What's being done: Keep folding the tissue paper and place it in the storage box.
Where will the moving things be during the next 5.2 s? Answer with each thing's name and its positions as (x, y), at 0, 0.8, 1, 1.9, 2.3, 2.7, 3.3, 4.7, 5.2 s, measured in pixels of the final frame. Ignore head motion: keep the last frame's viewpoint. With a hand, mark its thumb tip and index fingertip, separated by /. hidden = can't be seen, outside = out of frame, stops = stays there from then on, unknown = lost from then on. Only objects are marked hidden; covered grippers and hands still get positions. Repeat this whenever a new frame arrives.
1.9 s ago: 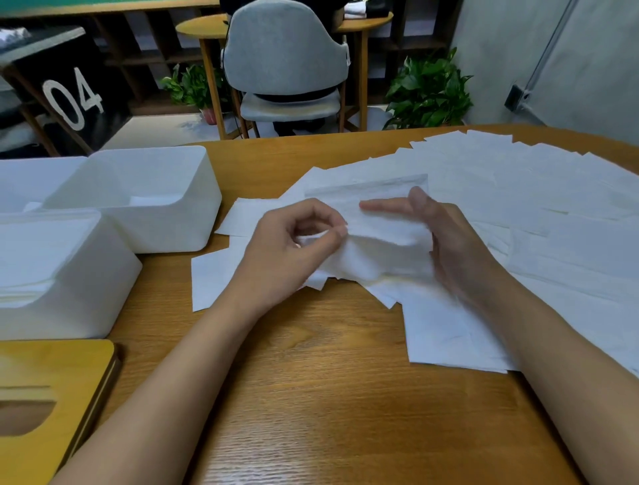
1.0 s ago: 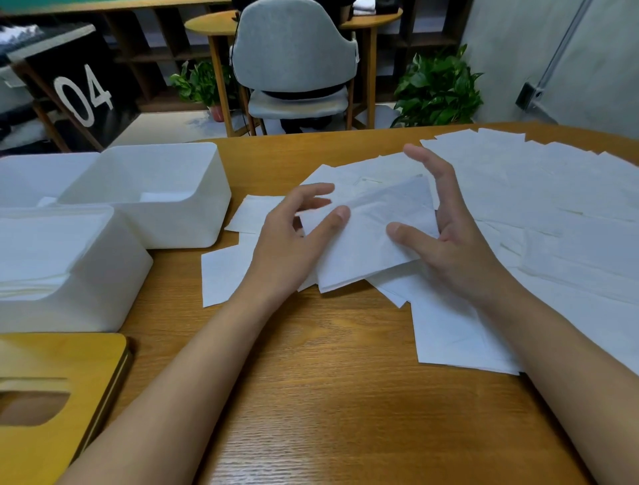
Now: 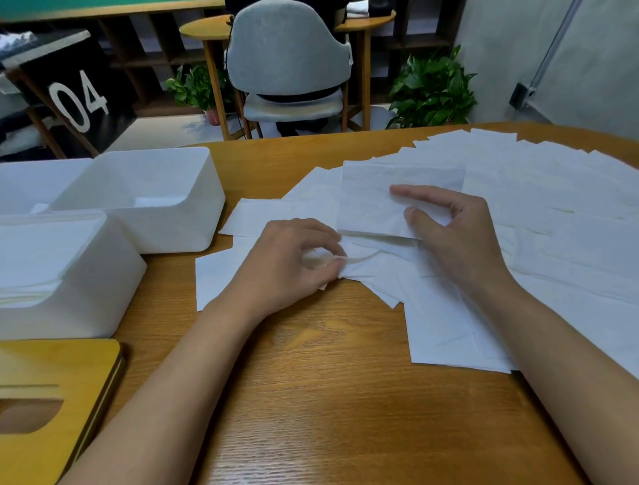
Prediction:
stack of folded white tissues: (397, 200) (385, 200) (367, 206) (352, 245) (365, 226) (397, 203) (396, 204) (385, 193) (353, 228)
white tissue sheet: hidden hidden hidden hidden hidden (304, 244) (304, 244) (322, 222) (350, 228)
left hand: (340, 259)/(341, 257) (332, 240)/(342, 241) (346, 229)/(355, 225) (339, 229)/(330, 193) (335, 224)/(327, 190) (323, 246)/(318, 215) (309, 229)/(315, 227) (307, 197)/(302, 203) (333, 210)/(331, 207)
right hand: (412, 210)/(396, 185) (385, 221)/(379, 193) (360, 248)/(357, 219) (362, 241)/(368, 171) (383, 231)/(367, 226) (416, 208)/(398, 194) (415, 211)/(396, 197) (386, 204)/(371, 203) (366, 230)/(364, 190)

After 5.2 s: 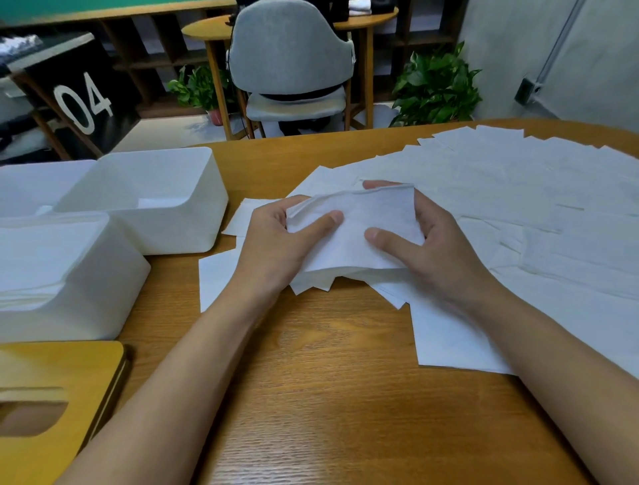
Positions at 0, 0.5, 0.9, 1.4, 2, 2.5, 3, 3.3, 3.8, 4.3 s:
stack of folded white tissues: (357, 228) (367, 227) (374, 221) (388, 210) (383, 213) (383, 209) (357, 241) (366, 231) (375, 219) (395, 206)
white tissue sheet: (245, 216) (245, 216) (258, 217) (270, 218) (288, 205) (348, 243) hidden hidden hidden hidden
white tissue sheet: hidden hidden hidden hidden hidden hidden hidden hidden (312, 261) (326, 257)
left hand: (337, 210)/(335, 207) (324, 199)/(328, 191) (291, 226)/(298, 196) (273, 232)/(288, 213) (255, 190)/(270, 196) (342, 225)/(340, 200) (347, 227)/(336, 192) (328, 211)/(314, 190) (300, 221)/(304, 190) (349, 273)/(339, 242)
right hand: (370, 229)/(369, 189) (388, 220)/(407, 159) (390, 228)/(374, 207) (405, 215)/(389, 194) (386, 220)/(377, 198) (379, 221)/(375, 212) (368, 232)/(384, 159) (380, 223)/(392, 165) (398, 222)/(380, 206) (415, 210)/(395, 193)

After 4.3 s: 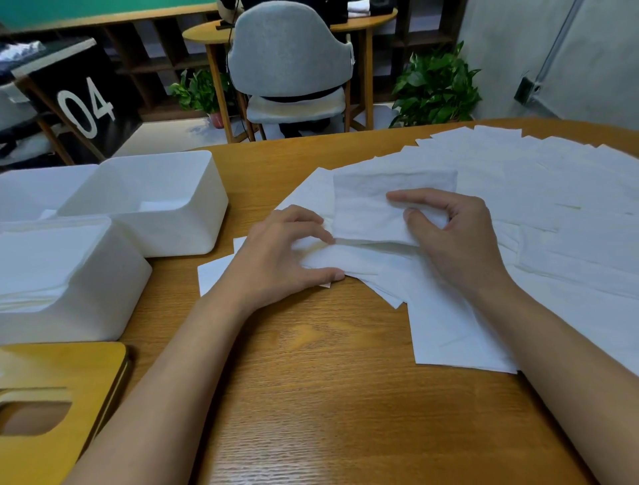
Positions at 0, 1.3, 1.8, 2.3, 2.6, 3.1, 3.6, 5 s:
stack of folded white tissues: (391, 207) (381, 207) (352, 229) (361, 226) (359, 223) (368, 223) (369, 225) (373, 229)
white tissue sheet: (324, 258) (349, 235) (348, 232) hidden hidden hidden hidden hidden
white tissue sheet: (215, 276) (215, 276) (215, 276) (215, 276) (215, 276) (215, 276) (253, 279) (306, 252)
left hand: (347, 273)/(337, 242) (328, 220)/(323, 214) (328, 214)/(323, 213) (333, 212)/(310, 190) (321, 208)/(315, 185) (281, 248)/(279, 225) (288, 270)/(249, 235) (321, 228)/(320, 203)
right hand: (412, 210)/(392, 194) (378, 220)/(372, 206) (372, 220)/(361, 209) (377, 220)/(398, 152) (379, 221)/(386, 179) (388, 229)/(369, 211) (388, 230)/(369, 214) (418, 180)/(371, 204)

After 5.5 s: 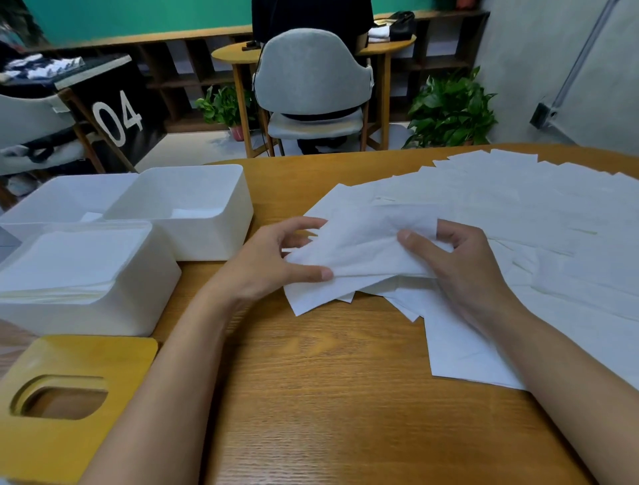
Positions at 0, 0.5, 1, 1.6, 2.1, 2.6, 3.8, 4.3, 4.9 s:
stack of folded white tissues: (381, 240) (391, 233) (397, 242) (374, 253) (365, 264) (362, 269) (373, 247) (360, 245) (404, 225)
white tissue sheet: (324, 280) (306, 259) (315, 263) (353, 267) (354, 268) hidden hidden hidden hidden
left hand: (333, 273)/(329, 223) (287, 262)/(313, 215) (305, 243)/(323, 224) (345, 243)/(341, 241) (353, 247)/(347, 246) (352, 248)/(349, 240) (351, 225)/(342, 196) (340, 233)/(327, 191) (365, 290)/(360, 268)
right hand: (405, 231)/(398, 226) (417, 222)/(408, 222) (406, 228)/(403, 227) (405, 224)/(386, 231) (385, 242)/(372, 235) (375, 252)/(390, 187) (385, 250)/(411, 178) (390, 252)/(406, 173) (423, 229)/(407, 216)

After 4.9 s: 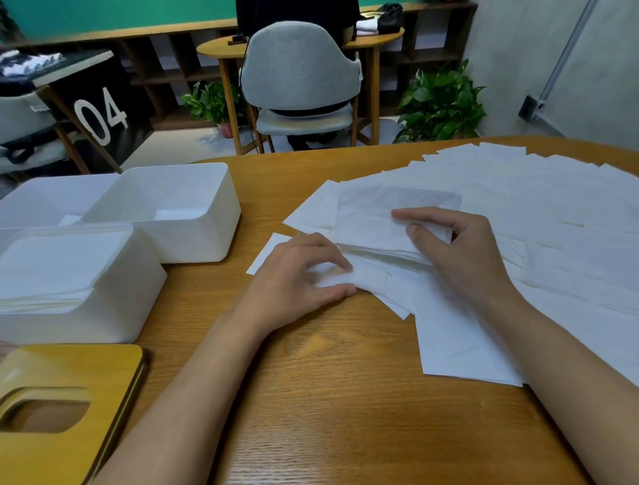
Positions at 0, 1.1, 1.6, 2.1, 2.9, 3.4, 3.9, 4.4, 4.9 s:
stack of folded white tissues: (393, 222) (353, 262) (364, 243) (382, 226) (380, 222) (388, 230) (353, 267) (359, 247) (382, 230)
white tissue sheet: hidden hidden hidden (322, 281) (331, 274) (339, 250) hidden hidden hidden
left hand: (356, 289)/(350, 267) (342, 241)/(337, 216) (339, 228)/(324, 198) (320, 232)/(308, 204) (332, 259)/(338, 263) (333, 238)/(325, 201) (344, 244)/(337, 210) (337, 230)/(324, 198) (343, 262)/(318, 211)
right hand: (412, 226)/(396, 213) (366, 257)/(368, 194) (386, 235)/(404, 171) (398, 238)/(384, 219) (381, 248)/(375, 217) (381, 241)/(377, 232) (361, 264)/(370, 187) (378, 247)/(379, 189) (402, 238)/(384, 217)

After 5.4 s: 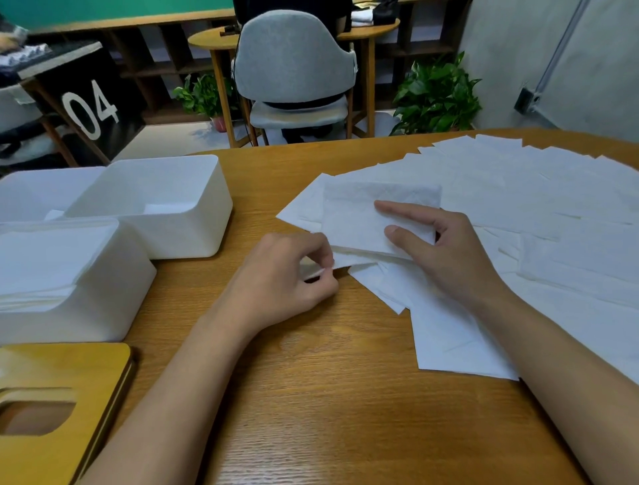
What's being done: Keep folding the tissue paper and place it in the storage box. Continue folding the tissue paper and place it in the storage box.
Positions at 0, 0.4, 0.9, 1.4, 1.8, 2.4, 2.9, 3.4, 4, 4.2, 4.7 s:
stack of folded white tissues: (379, 220) (374, 218) (378, 220) (343, 246) (345, 248) (353, 235) (333, 259) (275, 240) (126, 167) (133, 168) (163, 199)
white tissue sheet: (334, 263) (319, 266) (320, 254) (335, 248) hidden hidden hidden hidden hidden hidden hidden
left hand: (329, 273)/(328, 271) (311, 251)/(312, 253) (308, 221)/(308, 211) (328, 228)/(321, 209) (335, 229)/(322, 212) (323, 212)/(313, 181) (325, 259)/(308, 198) (237, 211)/(223, 160) (91, 181)/(94, 140) (101, 177)/(100, 145) (133, 208)/(140, 181)
right hand: (389, 228)/(379, 204) (383, 231)/(369, 209) (371, 243)/(366, 220) (356, 254)/(364, 182) (362, 245)/(372, 174) (376, 235)/(392, 172) (352, 262)/(381, 167) (316, 243)/(297, 216) (155, 181)/(170, 136) (155, 177)/(172, 142) (169, 204)/(192, 181)

